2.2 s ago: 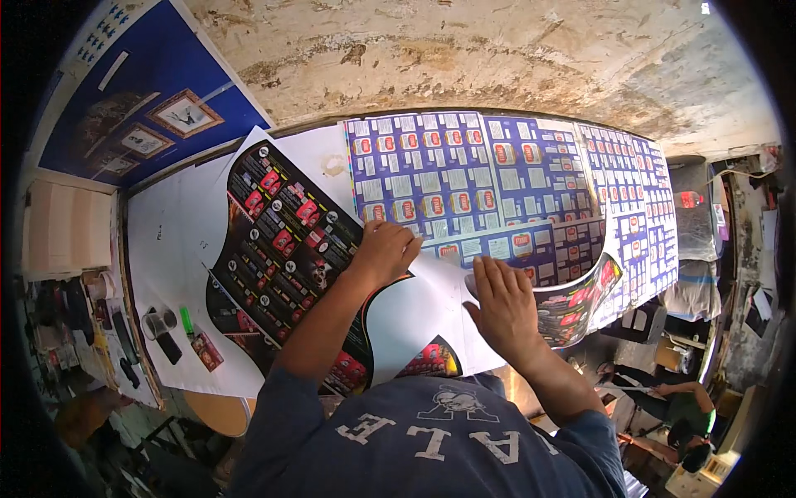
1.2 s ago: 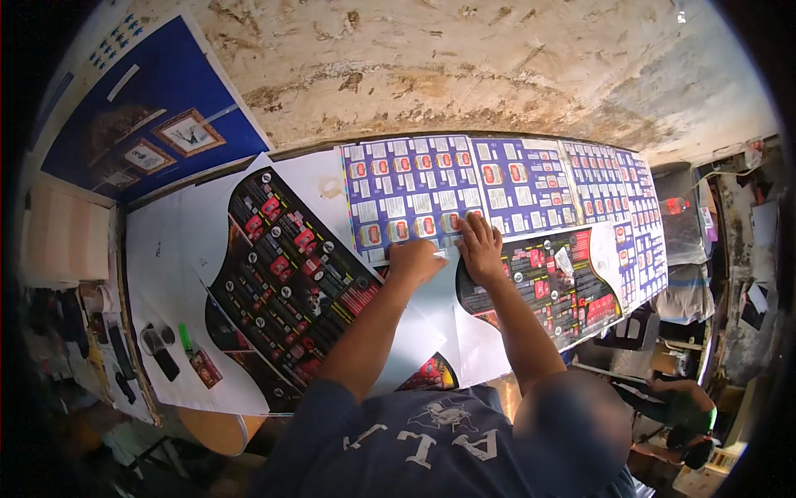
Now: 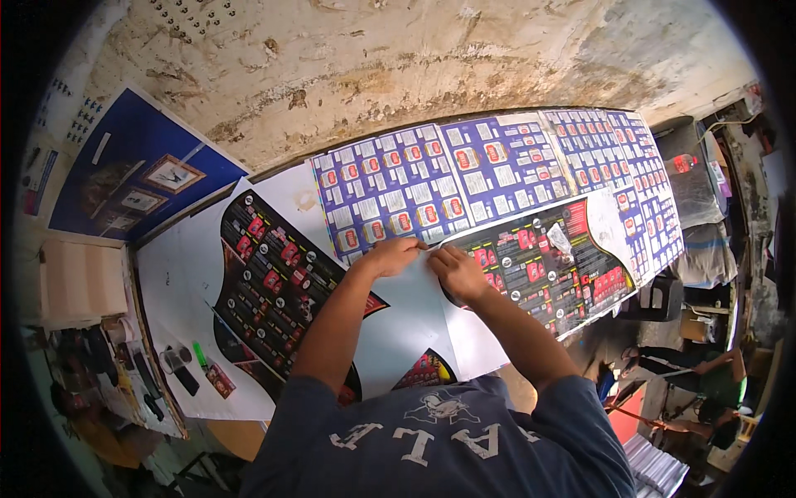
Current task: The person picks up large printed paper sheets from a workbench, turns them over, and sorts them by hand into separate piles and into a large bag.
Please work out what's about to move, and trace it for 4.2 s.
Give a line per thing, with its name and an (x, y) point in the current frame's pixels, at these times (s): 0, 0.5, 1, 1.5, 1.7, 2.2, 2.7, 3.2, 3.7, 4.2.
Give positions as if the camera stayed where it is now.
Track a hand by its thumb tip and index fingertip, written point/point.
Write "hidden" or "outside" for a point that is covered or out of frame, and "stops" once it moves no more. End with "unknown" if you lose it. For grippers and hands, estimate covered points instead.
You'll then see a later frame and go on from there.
black and red printed sheet: (535, 268) (537, 269) (539, 268) (549, 274) (566, 283) (579, 331) (620, 420) (671, 405) (714, 368) (380, 353)
black and red printed sheet: (280, 276) (280, 276) (280, 276) (280, 276) (280, 276) (280, 276) (280, 276) (280, 303) (288, 296) (261, 294)
left hand: (416, 248)/(422, 248) (418, 247)/(420, 246) (418, 247)/(413, 249) (415, 249)/(414, 247) (411, 250)/(415, 248) (408, 248)/(413, 240) (471, 280)/(478, 257) (375, 378)/(338, 365) (312, 369)/(276, 379) (323, 372)/(290, 371)
right hand: (438, 272)/(432, 263) (443, 258)/(436, 250) (455, 264)/(446, 256) (481, 312)/(472, 302) (507, 349)/(500, 339) (578, 422)/(576, 419) (677, 443)/(678, 441) (706, 426)/(710, 420) (727, 368)/(735, 355) (337, 435)/(324, 441)

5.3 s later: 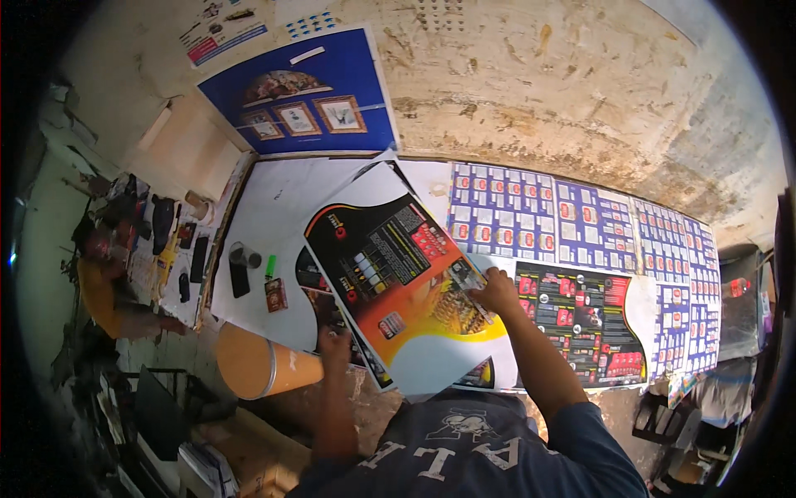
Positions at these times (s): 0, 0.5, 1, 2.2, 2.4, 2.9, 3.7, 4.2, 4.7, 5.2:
black and red printed sheet: (398, 276) (406, 281) (643, 307) (685, 332) stops
black and red printed sheet: (317, 293) (317, 293) (317, 293) (357, 309) (379, 309) (385, 308) (358, 300) (362, 303) (366, 303) (346, 289)
left hand: (349, 324)/(337, 318) (360, 337)/(361, 331) (424, 330)/(414, 318) (437, 278)/(408, 238) (421, 278)/(387, 247) (488, 354)/(448, 307) (398, 325)/(390, 308) (392, 329)/(395, 317) (392, 326)/(395, 314) (381, 320)/(384, 309)
right hand: (471, 296)/(491, 273) (474, 295)/(474, 288) (663, 375)/(668, 356) (654, 321)/(660, 309) (536, 279)/(541, 263) (454, 291)/(447, 288) (474, 369)/(472, 347) (482, 270)/(504, 243) (485, 318)/(499, 282) (498, 400)/(502, 387)

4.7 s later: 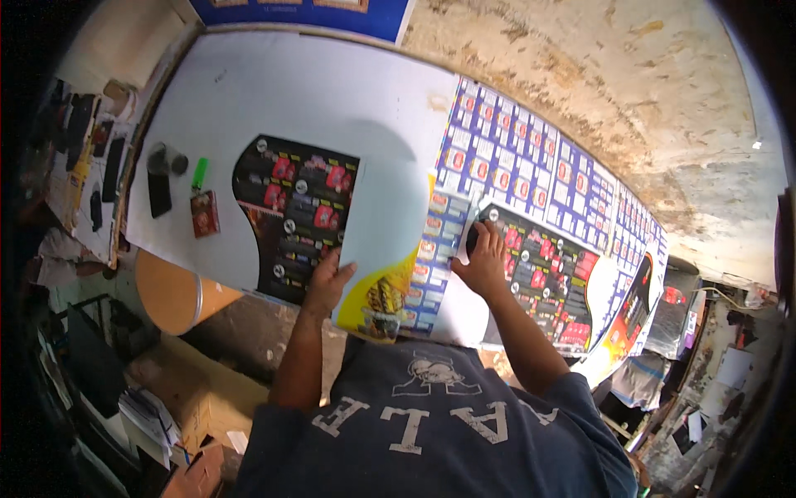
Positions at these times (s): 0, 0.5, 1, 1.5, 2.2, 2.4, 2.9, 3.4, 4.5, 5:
black and red printed sheet: (317, 227) (310, 217) (315, 189) (309, 204) (313, 207) (315, 211) (314, 212) (320, 211) (305, 216) (303, 209)
left hand: (354, 263)/(356, 247) (339, 253)/(341, 238) (330, 228)/(336, 220) (338, 227)/(350, 223) (343, 232)/(355, 226) (346, 237)/(358, 229) (348, 237)/(358, 228) (349, 244)/(359, 228) (350, 251)/(361, 236) (349, 252)/(360, 237)
right hand: (457, 261)/(480, 226) (452, 345)/(455, 332) (410, 325)/(418, 305) (404, 323)/(411, 317) (423, 324)/(421, 323) (427, 327)/(426, 326) (435, 333)/(436, 333) (427, 327)/(432, 325) (450, 298)/(467, 292) (479, 286)/(495, 276)

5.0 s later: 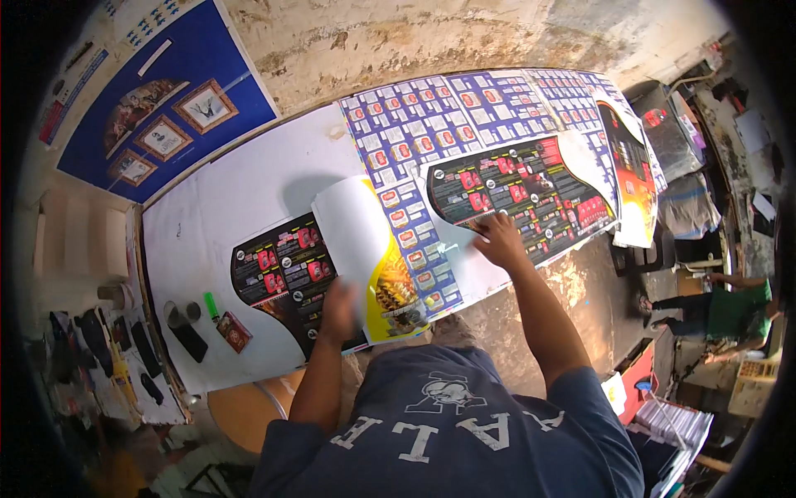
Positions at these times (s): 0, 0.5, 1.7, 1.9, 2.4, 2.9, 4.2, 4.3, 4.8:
black and red printed sheet: (522, 197) (526, 204) (525, 200) (524, 198) (516, 189) (521, 186) (656, 239) (676, 242) (583, 189)
black and red printed sheet: (298, 276) (303, 301) (315, 298) (310, 300) (313, 298) (306, 298) (331, 275) (354, 272) (354, 272)
left hand: (354, 284)/(356, 269) (352, 291)/(347, 277) (360, 285)/(353, 275) (358, 287)/(353, 276) (360, 287)/(354, 274) (356, 285)/(350, 273) (520, 322)/(493, 265) (602, 368)/(603, 282) (487, 241)/(472, 228)
right hand: (477, 239)/(485, 222) (437, 196)/(429, 181) (416, 183)/(424, 181) (411, 177)/(425, 178) (411, 178)/(420, 178) (440, 221)/(438, 216) (714, 312)/(699, 303) (702, 294)/(688, 277) (595, 233)/(580, 232)

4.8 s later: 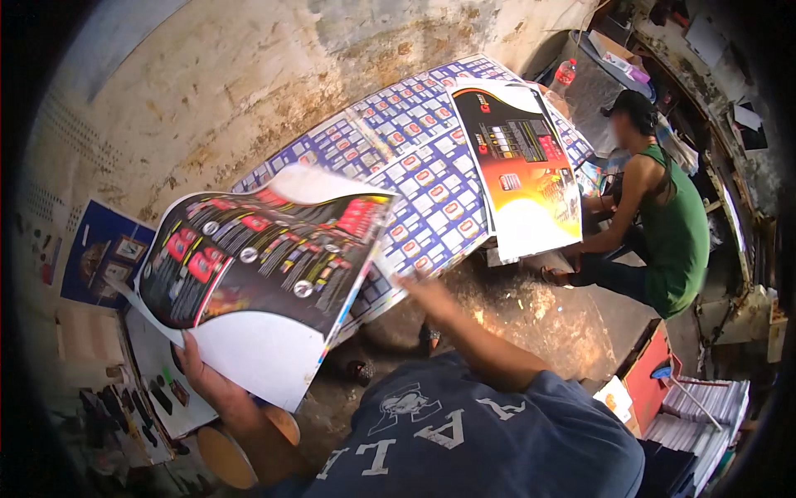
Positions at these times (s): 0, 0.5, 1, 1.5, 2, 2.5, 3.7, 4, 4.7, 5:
black and red printed sheet: (261, 268) (418, 195) (531, 162) (485, 161) stops
black and red printed sheet: (235, 349) (235, 349) (235, 349) (235, 349) (235, 349) (236, 348) (218, 352) (241, 350) (234, 362) (223, 371)
red cigarette pack: (179, 394) (179, 394) (179, 394) (179, 394) (182, 395) (151, 340) stops
green lighter: (167, 379) (167, 379) (167, 379) (167, 379) (167, 379) (138, 345) stops
left hand: (188, 338)/(196, 327) (394, 354)/(398, 350) (335, 356)/(330, 357) (293, 400)/(277, 406) (197, 388)/(178, 394) (164, 335)/(152, 335) (177, 365)/(173, 361) (168, 362)/(166, 361) (185, 380)/(179, 371) (184, 380)/(179, 369)
right hand: (394, 275)/(397, 273) (455, 205)/(455, 189) (569, 185)/(571, 172) (420, 199)/(420, 184) (315, 289)/(324, 270) (317, 281)/(338, 275) (307, 279)/(316, 273) (211, 307)/(203, 280) (182, 355)/(185, 349) (183, 380)/(185, 377)

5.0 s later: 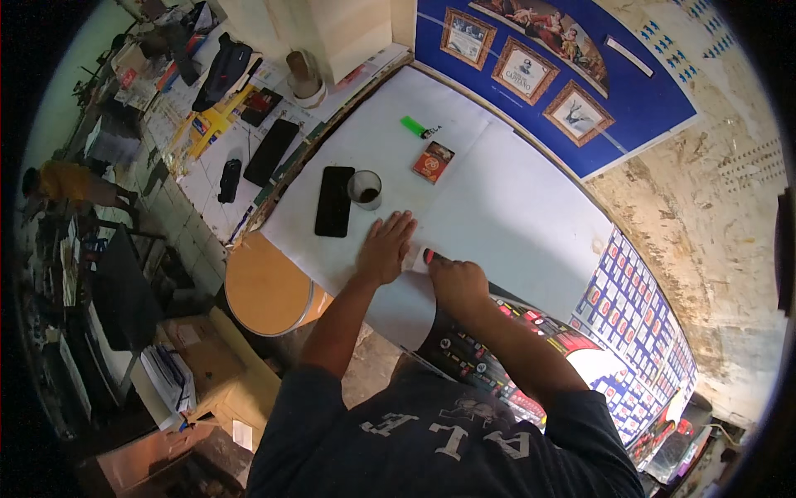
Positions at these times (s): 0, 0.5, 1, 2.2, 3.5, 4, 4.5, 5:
black and red printed sheet: (491, 349) (483, 380) (491, 384) (374, 387) (618, 485) (634, 439) (633, 437) (669, 459)
left hand: (405, 242)/(411, 220) (413, 249)/(413, 221) (398, 274)/(394, 250) (383, 293)/(384, 257) (624, 467)/(624, 465) (651, 417)/(653, 406) (625, 446)/(620, 437) (641, 476)/(645, 469)
right hand: (437, 279)/(440, 275) (421, 425)/(410, 411) (443, 450)/(432, 440) (382, 461)/(379, 449) outside (616, 474)/(616, 474) (621, 471)/(621, 465) (633, 495)/(636, 491)

